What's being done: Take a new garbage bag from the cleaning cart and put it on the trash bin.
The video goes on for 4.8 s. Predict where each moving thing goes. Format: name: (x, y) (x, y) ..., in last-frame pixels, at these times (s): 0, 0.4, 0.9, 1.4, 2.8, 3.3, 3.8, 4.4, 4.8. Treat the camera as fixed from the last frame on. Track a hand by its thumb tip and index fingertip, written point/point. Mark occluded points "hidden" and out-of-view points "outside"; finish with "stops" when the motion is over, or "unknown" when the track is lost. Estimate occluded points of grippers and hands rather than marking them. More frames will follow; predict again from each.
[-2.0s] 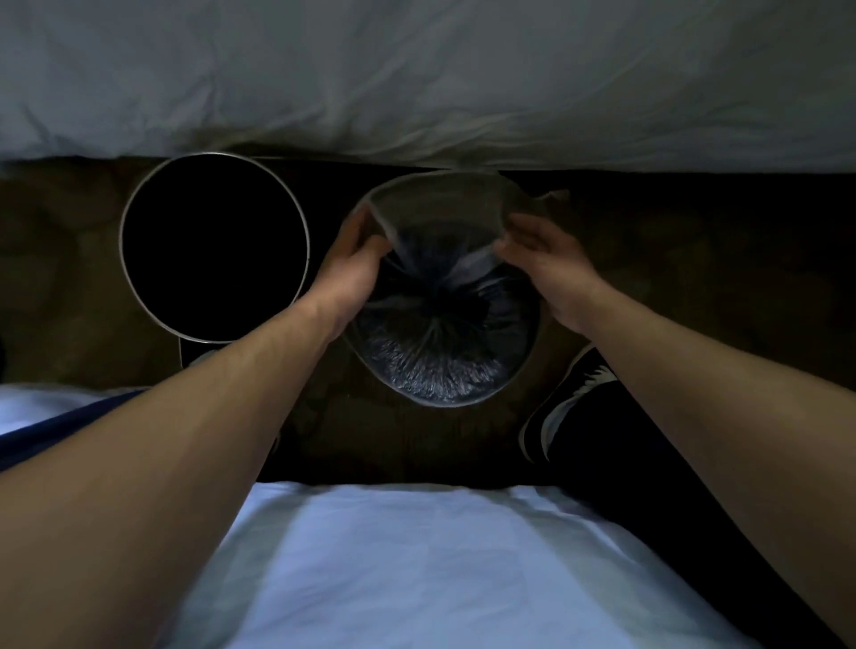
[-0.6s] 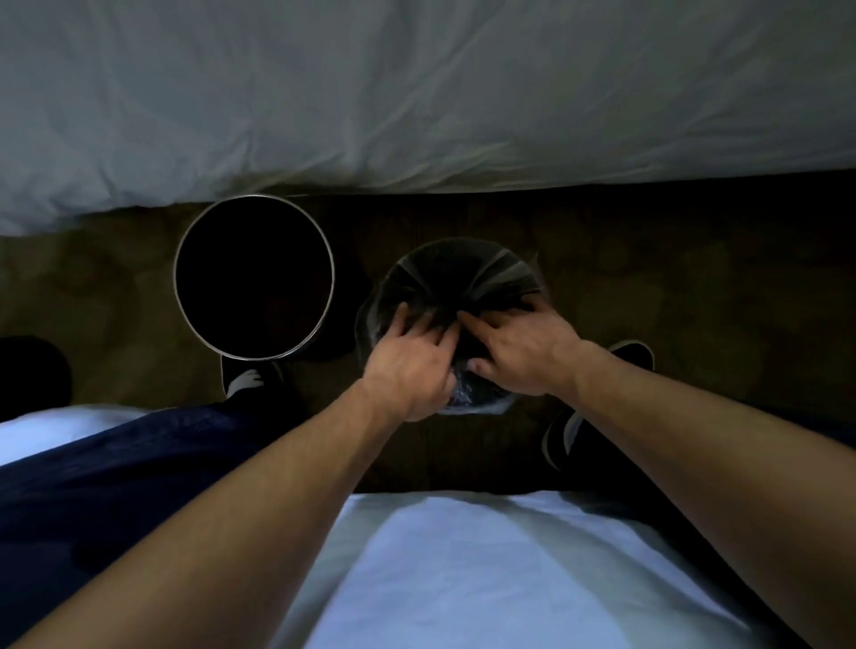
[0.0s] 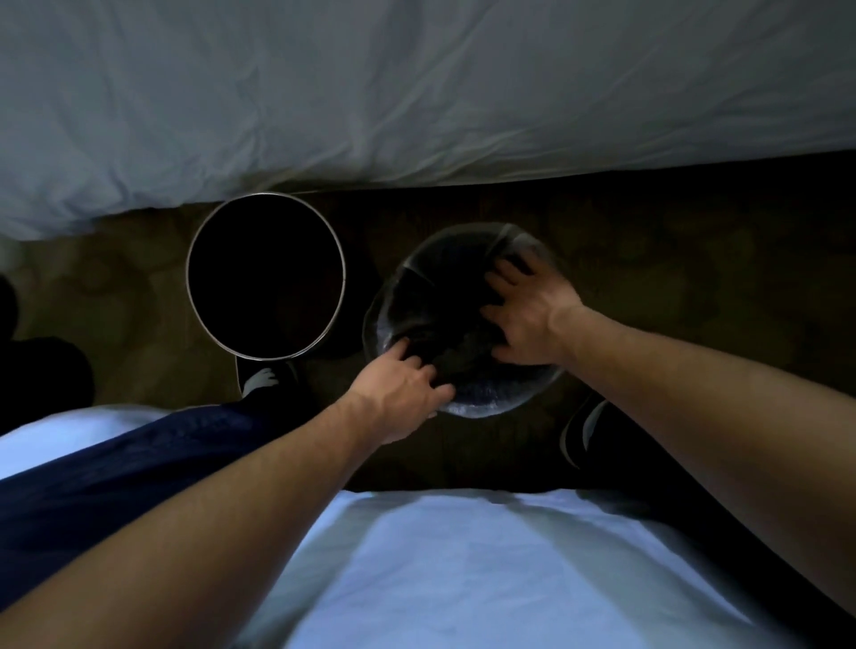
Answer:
black bin sleeve with silver rim: (266, 277) (266, 277) (266, 277) (266, 277) (235, 247) (239, 168) (504, 230) (494, 259) (492, 286)
left hand: (435, 411)/(453, 382) (442, 341)/(444, 313) (433, 342)/(434, 289) (448, 386)/(444, 374) (142, 288)/(121, 220) (12, 213)/outside (328, 268)/(368, 121) (354, 285)/(379, 163) (372, 310)/(382, 195)
right hand: (492, 347)/(482, 303) (506, 368)/(493, 332) (523, 346)/(514, 313) (501, 307)/(496, 246) (305, 235)/(273, 182) (435, 180)/(283, 44) (721, 231)/(637, 146) (667, 263)/(598, 199) (631, 293)/(586, 206)

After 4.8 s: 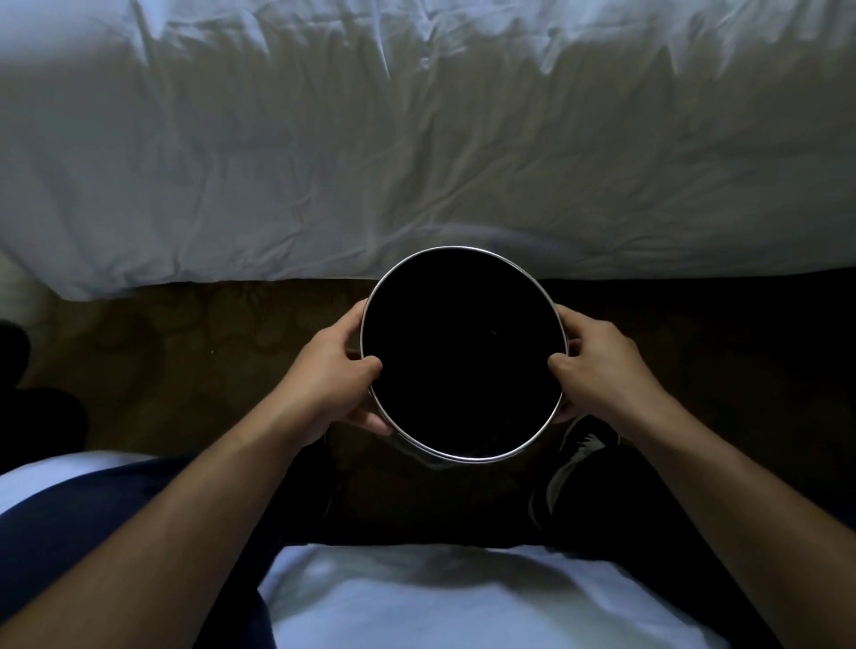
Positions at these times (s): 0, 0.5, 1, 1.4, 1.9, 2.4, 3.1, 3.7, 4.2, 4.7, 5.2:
black bin sleeve with silver rim: (464, 353) (458, 374) (456, 383) (450, 387) (449, 387) (449, 387) (449, 387) (449, 387) (449, 387) hidden hidden
left hand: (383, 363)/(397, 290) (390, 387)/(385, 321) (396, 393)/(385, 340) (396, 397)/(388, 349) (393, 431)/(397, 419) (331, 515)/(345, 493) (156, 529)/(188, 524) unknown
right hand: (554, 361)/(524, 305) (528, 381)/(521, 322) (518, 389)/(509, 343) (498, 399)/(503, 353) (495, 416)/(490, 402) (527, 477)/(511, 456) (561, 384)/(546, 409) (376, 178)/(376, 216) unknown

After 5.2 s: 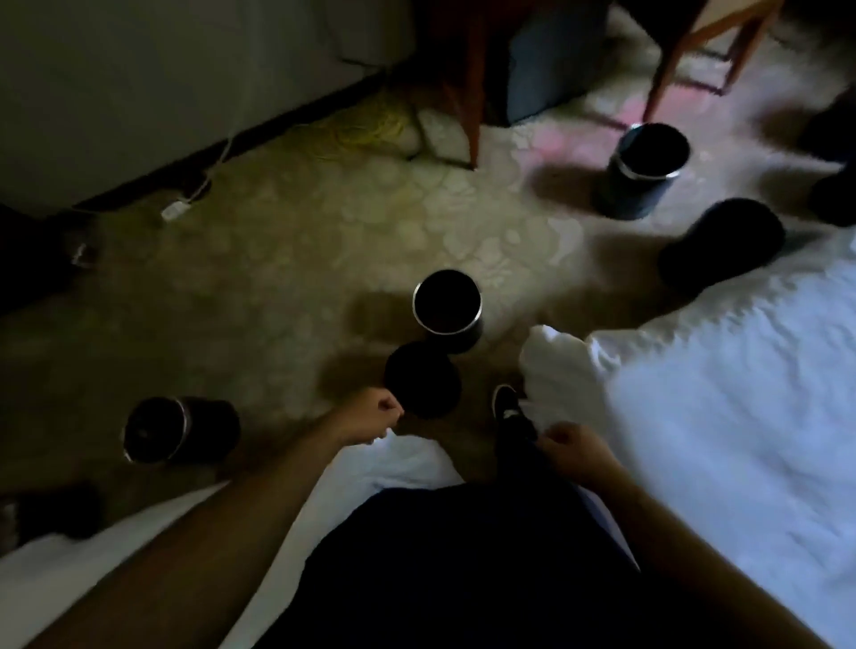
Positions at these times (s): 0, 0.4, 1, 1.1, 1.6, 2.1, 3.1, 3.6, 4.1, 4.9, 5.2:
left hand: (394, 412)/(398, 419) (335, 447)/(341, 453) (278, 417)/(286, 419) (254, 404)/(261, 409) (107, 330)/(119, 335) (19, 339)/(31, 349) outside outside outside outside outside
right hand: (541, 446)/(546, 462) (453, 326)/(461, 332) (365, 306)/(368, 312) (356, 308)/(359, 314) (294, 339)/(286, 342) (122, 252)/(124, 257) outside outside outside outside outside

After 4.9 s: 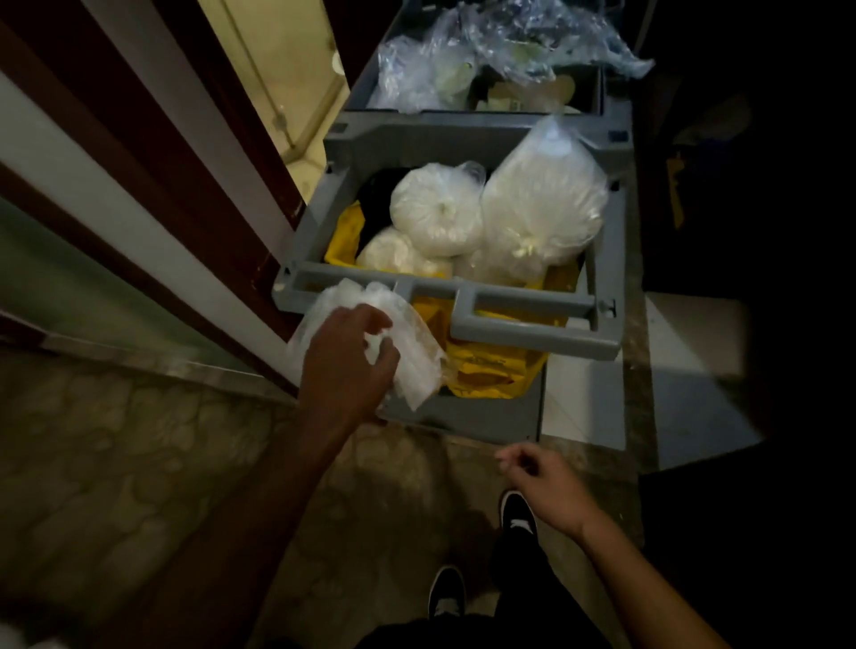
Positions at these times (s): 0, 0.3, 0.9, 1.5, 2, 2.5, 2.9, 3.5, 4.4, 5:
translucent white garbage bag: hidden hidden (290, 319) (235, 465) outside outside outside outside hidden hidden
left hand: (393, 338)/(387, 323) (340, 322)/(277, 256) (253, 286)/(265, 284) (339, 548)/(342, 530) outside outside outside outside unknown
right hand: (503, 467)/(495, 465) (443, 348)/(439, 347) (386, 317)/(377, 323) (188, 445)/(227, 435) outside outside outside outside unknown

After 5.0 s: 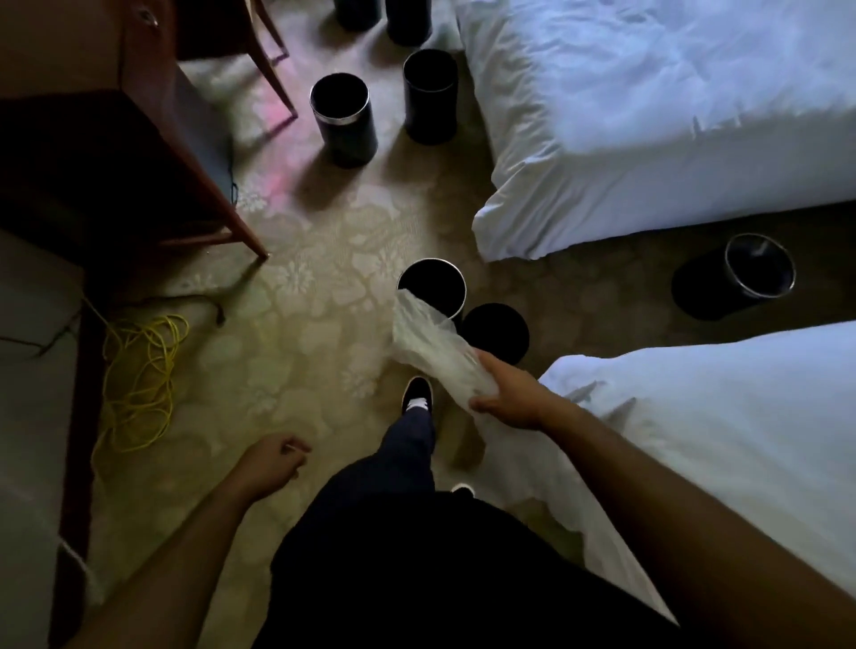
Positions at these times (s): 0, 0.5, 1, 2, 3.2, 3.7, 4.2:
translucent white garbage bag: (455, 368) (597, 314) (618, 230) (553, 333) (505, 330) (507, 320) (509, 340)
left hand: (300, 459)/(308, 459) (387, 270)/(392, 271) (420, 293)/(429, 290) (528, 353)/(530, 347) (482, 331)/(486, 352) (513, 331)/(497, 344) (467, 355)/(466, 362)
right hand: (472, 403)/(472, 347) (597, 319)/(603, 298) (591, 225)/(574, 216) (533, 321)/(530, 330) (515, 306)/(525, 305) (531, 281)/(534, 275) (519, 309)/(522, 305)

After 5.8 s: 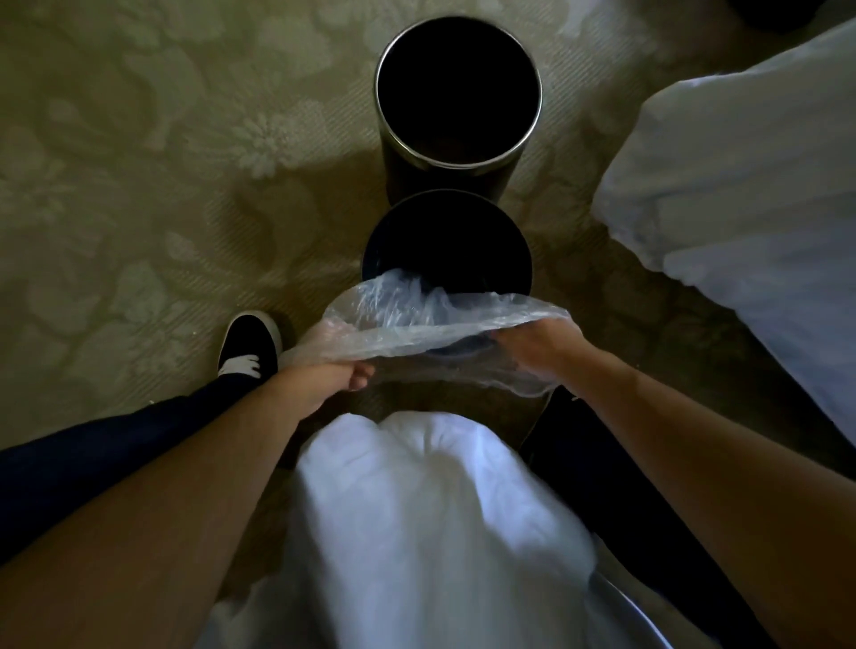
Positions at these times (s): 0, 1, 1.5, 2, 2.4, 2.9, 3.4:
translucent white garbage bag: (435, 332) (444, 282) (447, 282) (448, 293) (441, 288) (444, 286) (443, 298)
left hand: (357, 349)/(365, 353) (415, 224)/(402, 228) (381, 200)/(359, 194) (423, 333)/(399, 330) (397, 311)/(419, 259) (414, 242)/(416, 225) (410, 128)/(382, 100)
right hand: (498, 330)/(510, 340) (483, 236)/(489, 223) (501, 239)/(520, 212) (464, 334)/(492, 339) (480, 320)/(444, 266) (475, 249)/(480, 241) (527, 118)/(552, 112)

